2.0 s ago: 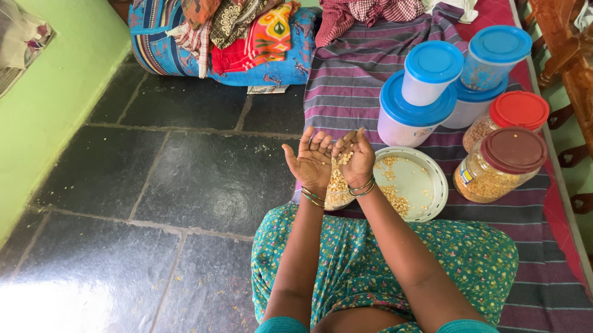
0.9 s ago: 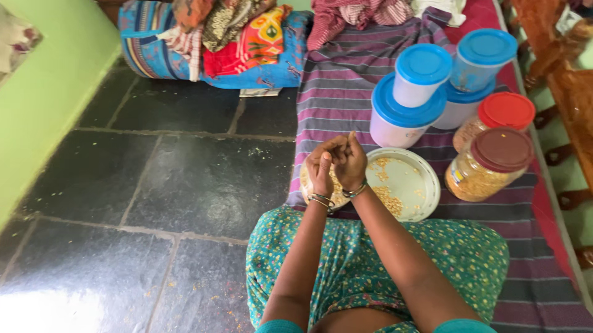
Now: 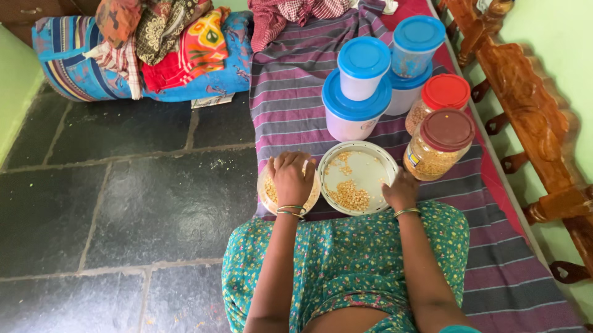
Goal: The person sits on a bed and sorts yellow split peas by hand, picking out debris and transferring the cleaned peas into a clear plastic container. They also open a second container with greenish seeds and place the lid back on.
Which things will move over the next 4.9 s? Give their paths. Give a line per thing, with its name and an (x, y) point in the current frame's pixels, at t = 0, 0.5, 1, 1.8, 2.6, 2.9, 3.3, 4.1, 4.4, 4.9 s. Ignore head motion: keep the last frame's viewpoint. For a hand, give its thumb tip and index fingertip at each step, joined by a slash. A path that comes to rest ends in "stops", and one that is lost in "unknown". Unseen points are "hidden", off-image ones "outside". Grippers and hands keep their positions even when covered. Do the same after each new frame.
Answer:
round white plastic tray: (358, 178) (360, 172) (364, 167) (389, 149) (392, 151) (391, 149) (356, 113) (310, 105) (310, 105) (313, 111)
open clear jar of yellow split peas: (289, 187) (289, 187) (289, 187) (289, 187) (309, 197) (323, 191) (323, 185) stops
left hand: (312, 161)/(308, 157) (313, 162)/(308, 159) (307, 155)/(303, 148) (298, 157)/(299, 148) (309, 175)/(317, 167) (327, 167)/(324, 157) (299, 150)/(301, 145) (283, 140)/(289, 141) stops
right hand: (381, 184)/(401, 166) (384, 177)/(388, 187) (400, 175)/(394, 170) (420, 169)/(413, 162) (422, 174)/(417, 161) (425, 172)/(419, 160) (401, 140)/(398, 133) (367, 122)/(357, 121) (363, 120)/(351, 120) (352, 124)/(349, 127)

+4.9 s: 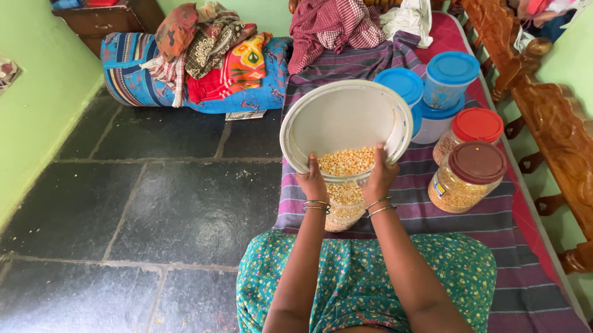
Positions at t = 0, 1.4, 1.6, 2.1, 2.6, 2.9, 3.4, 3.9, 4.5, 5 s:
left hand: (312, 155)/(316, 157) (326, 155)/(314, 148) (326, 155)/(314, 149) (307, 150)/(312, 154) (325, 159)/(314, 153) (327, 158)/(313, 153) (323, 156)/(314, 153) (321, 155)/(312, 151) (321, 155)/(310, 151) (315, 156)/(312, 154)
right hand: (380, 147)/(377, 149) (365, 153)/(375, 144) (361, 151)/(373, 142) (376, 148)/(375, 150) (364, 159)/(374, 149) (372, 155)/(380, 149) (365, 160)/(374, 151) (372, 152)/(377, 149) (377, 150)/(378, 148) (378, 151)/(377, 148)

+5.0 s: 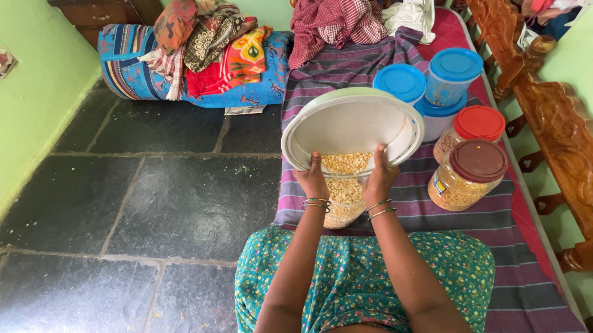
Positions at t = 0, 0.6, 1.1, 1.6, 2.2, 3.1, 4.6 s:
round white plastic tray: (353, 132) (353, 135) (355, 138) (357, 139) (356, 142) (350, 148) (351, 167)
left hand: (317, 152)/(313, 150) (312, 154)/(312, 154) (313, 155)/(311, 152) (313, 156)/(311, 154) (315, 156)/(311, 153) (303, 156)/(307, 155) (311, 165)/(305, 162)
right hand: (381, 147)/(380, 145) (384, 149)/(380, 147) (386, 153)/(385, 146) (384, 153)/(381, 149) (370, 158)/(384, 147) (369, 162)/(384, 149) (377, 166)/(381, 159)

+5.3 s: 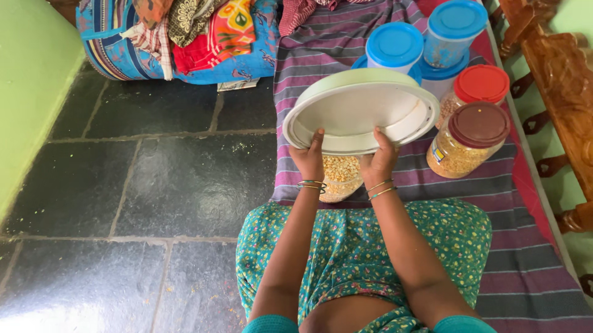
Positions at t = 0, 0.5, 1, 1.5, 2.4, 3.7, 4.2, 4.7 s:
round white plastic tray: (361, 112) (428, 129) (387, 165) (386, 171) stops
open clear jar of yellow split peas: (339, 176) (336, 169) (315, 180) (315, 193) (332, 195) (338, 191) (334, 186) (332, 183)
left hand: (323, 129)/(315, 128) (339, 144)/(328, 128) (287, 163)/(292, 151) (293, 183)/(297, 170) (322, 208)/(326, 186) (335, 201)/(334, 179) (317, 182)/(319, 163) (313, 180)/(315, 161)
right hand: (378, 132)/(384, 120) (427, 161)/(433, 155) (411, 178)/(424, 168) (383, 172)/(383, 167) (327, 208)/(324, 207) (333, 213)/(331, 209) (339, 182)/(335, 180) (350, 150)/(332, 161)

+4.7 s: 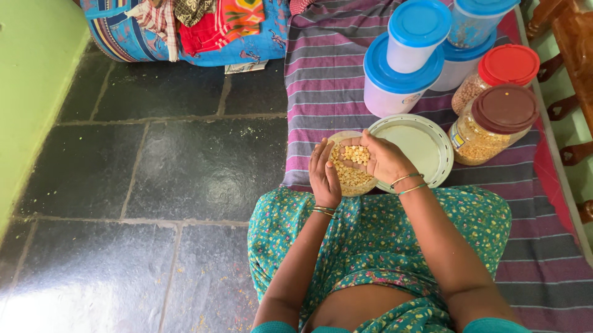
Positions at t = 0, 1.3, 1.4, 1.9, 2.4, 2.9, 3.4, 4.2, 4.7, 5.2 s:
open clear jar of yellow split peas: (348, 165) (351, 167) (351, 167) (331, 156) (328, 155) (324, 153) (323, 146) (329, 160) stops
left hand: (329, 161)/(331, 143) (337, 169)/(336, 147) (337, 170)/(336, 148) (305, 150)/(304, 134) (298, 149)/(299, 135) (294, 150)/(296, 136) (293, 145)/(292, 132) (303, 161)/(300, 145) (301, 157)/(298, 142) (319, 165)/(310, 146)
right hand: (367, 131)/(347, 142) (356, 164)/(351, 153) (357, 161)/(354, 157) (424, 152)/(414, 137) (411, 169)/(391, 148) (396, 220)/(353, 200) (401, 174)/(394, 172) (349, 228)/(349, 225) (357, 219)/(361, 212) (348, 217)/(351, 215)

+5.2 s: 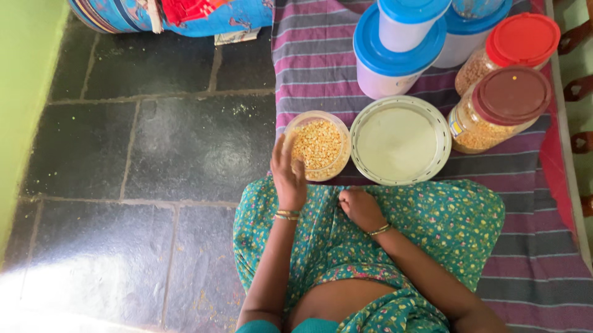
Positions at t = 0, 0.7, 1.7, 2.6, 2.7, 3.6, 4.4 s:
open clear jar of yellow split peas: (316, 145) (305, 102) (313, 60) stops
left hand: (304, 155)/(295, 135) (307, 83)/(285, 88) (316, 170)/(325, 169) (346, 206)/(349, 196) (345, 204)/(347, 198) (326, 185)/(339, 190) (338, 185)/(346, 184)
right hand: (340, 202)/(343, 200) (343, 199)/(346, 196) (348, 202)/(349, 201) (366, 192)/(363, 190) (370, 187)/(363, 189) (342, 200)/(338, 195) (363, 206)/(350, 180)

